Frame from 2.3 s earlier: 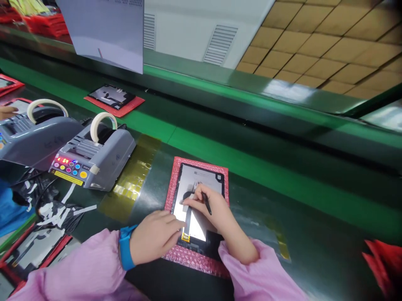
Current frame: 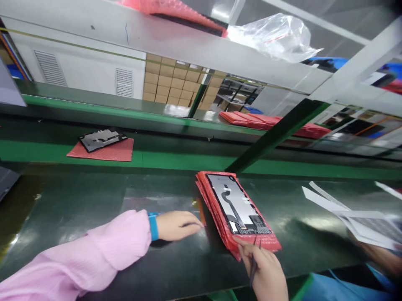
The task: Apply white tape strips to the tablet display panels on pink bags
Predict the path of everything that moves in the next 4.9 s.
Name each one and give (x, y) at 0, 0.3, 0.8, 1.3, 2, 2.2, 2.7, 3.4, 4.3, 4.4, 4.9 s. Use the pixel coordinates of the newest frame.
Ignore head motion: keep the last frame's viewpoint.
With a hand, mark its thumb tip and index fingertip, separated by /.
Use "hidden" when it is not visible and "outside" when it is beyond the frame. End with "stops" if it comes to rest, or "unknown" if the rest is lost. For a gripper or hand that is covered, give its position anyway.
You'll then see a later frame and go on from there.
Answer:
display panel on pink bag: (236, 205) (234, 203) (149, 199) (98, 208) (88, 208) stops
black tweezers: (254, 263) (279, 261) (187, 226) (141, 217) (160, 202) (161, 204) (157, 200) (111, 236) (107, 240) (109, 240) (107, 224)
white tape strip: outside outside outside outside outside outside (54, 237) (66, 240) (82, 250) (84, 251) (74, 247)
small yellow tape piece: hidden hidden hidden hidden hidden (146, 202) (143, 196) (83, 237) (87, 236) stops
left hand: (199, 226)/(201, 230) (240, 212)/(239, 233) (130, 220)/(133, 210) (72, 235)/(84, 217) outside outside (64, 250)/(64, 220) (58, 259)/(70, 232) (63, 259)/(80, 236) (66, 261)/(87, 240) (61, 267)/(77, 257)
right hand: (242, 250)/(246, 260) (245, 237)/(265, 253) (183, 224)/(187, 225) (132, 217)/(136, 218) (156, 196)/(153, 198) (149, 198)/(157, 201) (144, 195)/(154, 200) (96, 232)/(103, 243) (91, 236)/(98, 245) (93, 236)/(101, 244) (79, 237)/(99, 231)

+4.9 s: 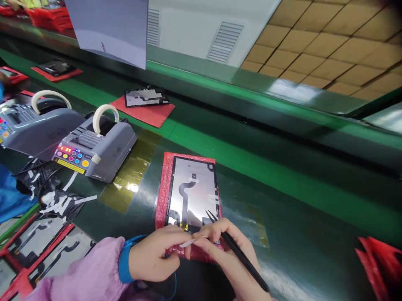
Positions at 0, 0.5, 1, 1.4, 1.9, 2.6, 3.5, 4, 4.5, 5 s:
display panel on pink bag: (192, 196) (192, 196) (192, 196) (192, 196) (194, 197) (224, 117) (197, 115) stops
display panel on pink bag: (383, 269) (383, 269) (383, 269) (383, 269) (383, 269) (383, 269) (380, 263) (209, 199) (210, 202) (210, 202)
black tweezers: (237, 251) (203, 188) (203, 184) (200, 186) (231, 201) outside outside (249, 247) (308, 240) (300, 235)
white tape strip: (187, 243) (182, 193) (182, 191) (182, 190) hidden hidden hidden hidden hidden hidden
left hand: (174, 257)/(194, 262) (165, 216)/(181, 208) (167, 209)/(181, 202) (167, 209)/(181, 202) (185, 250)/(200, 232) (269, 151)/(267, 130) (328, 262)/(302, 225) (193, 210)/(180, 183) (173, 209)/(173, 187) (173, 209)/(179, 187)
right hand: (197, 241)/(216, 245) (181, 189)/(197, 189) (183, 186)/(197, 185) (179, 186)/(194, 184) (217, 193)/(223, 194) outside outside (239, 238)/(243, 241) (286, 216)/(285, 223) (283, 213)/(278, 225)

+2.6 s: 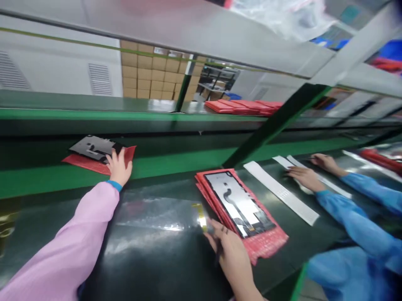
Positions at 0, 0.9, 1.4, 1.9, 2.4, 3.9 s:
display panel on pink bag: (97, 151) (80, 156) stops
display panel on pink bag: (239, 205) (172, 206) (86, 241) (100, 241) stops
black tweezers: (218, 249) (218, 251) (147, 248) (167, 211) (162, 212) (126, 285)
small yellow tape piece: hidden hidden hidden (149, 208) (147, 207) (98, 281)
left hand: (132, 163)/(126, 150) (162, 225)/(160, 204) (59, 276)/(65, 243) (51, 288)/(51, 258) (57, 287)/(52, 255) outside/(86, 274)
right hand: (211, 232)/(212, 234) (205, 236)/(213, 246) (138, 247)/(142, 247) (152, 205)/(160, 207) (148, 205)/(157, 212) (106, 280)/(113, 288)

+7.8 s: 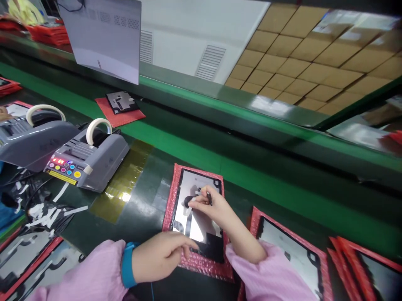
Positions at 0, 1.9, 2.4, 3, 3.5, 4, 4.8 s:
display panel on pink bag: (290, 259) (219, 214) (198, 213) stops
black tweezers: (209, 198) (290, 265) (268, 271) (291, 276) (291, 275) (296, 277) (229, 279)
white tape strip: (60, 192) (60, 192) (60, 192) (145, 212) hidden hidden hidden
small yellow tape piece: hidden hidden hidden (255, 243) (255, 243) (257, 241) (189, 246)
left hand: (178, 253)/(199, 248) (207, 222)/(191, 190) (89, 197)/(93, 197) (140, 221)/(147, 218) (185, 259)/(198, 229) (188, 263)/(198, 231) (179, 253)/(196, 240)
right hand: (189, 202)/(208, 197) (262, 252)/(284, 257) (254, 260)/(264, 262) (272, 251)/(272, 258) (270, 248)/(269, 258) (272, 247)/(274, 260) (208, 255)/(208, 269)

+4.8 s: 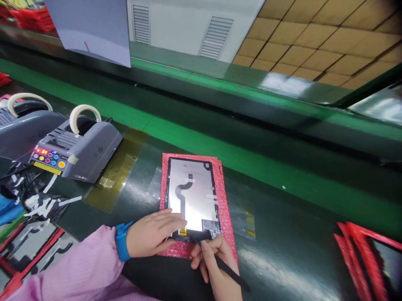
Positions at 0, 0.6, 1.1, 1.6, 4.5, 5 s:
display panel on pink bag: (379, 263) (379, 263) (379, 263) (379, 263) (277, 238) (187, 198)
black tweezers: (221, 264) (217, 264) (238, 275) (228, 234) hidden (295, 272)
white tape strip: (50, 184) (50, 184) (50, 184) (50, 184) (205, 188) (136, 178)
left hand: (172, 240)/(189, 227) (173, 239)/(188, 230) (169, 238)/(193, 239) (187, 264)/(200, 260) (239, 234)/(220, 182) (172, 201)/(152, 173)
right hand: (201, 242)/(202, 255) (199, 238)/(202, 252) (216, 245)/(216, 246) (195, 225)/(218, 228) unknown

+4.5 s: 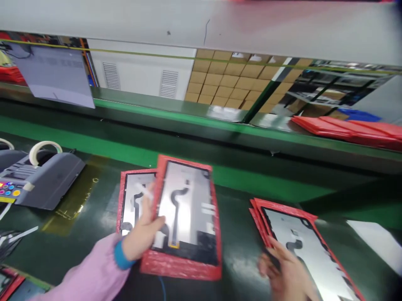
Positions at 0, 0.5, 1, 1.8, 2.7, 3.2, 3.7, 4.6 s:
display panel on pink bag: (184, 213) (134, 203) stops
black tweezers: hidden (216, 244) (215, 245) (173, 254) (153, 246) (155, 251) (152, 238) (138, 187)
white tape strip: (146, 191) (98, 198) (103, 197) (89, 226) (112, 232) (114, 239) (116, 248) (123, 197)
small yellow tape piece: hidden (194, 223) (194, 223) (148, 231) (129, 231) stops
left hand: (167, 219)/(155, 185) (123, 207)/(111, 190) (122, 208)/(115, 192) (108, 229)/(111, 208) (115, 239)/(119, 220) (118, 243)/(130, 233) (126, 277)/(140, 271) (120, 219)/(127, 211)

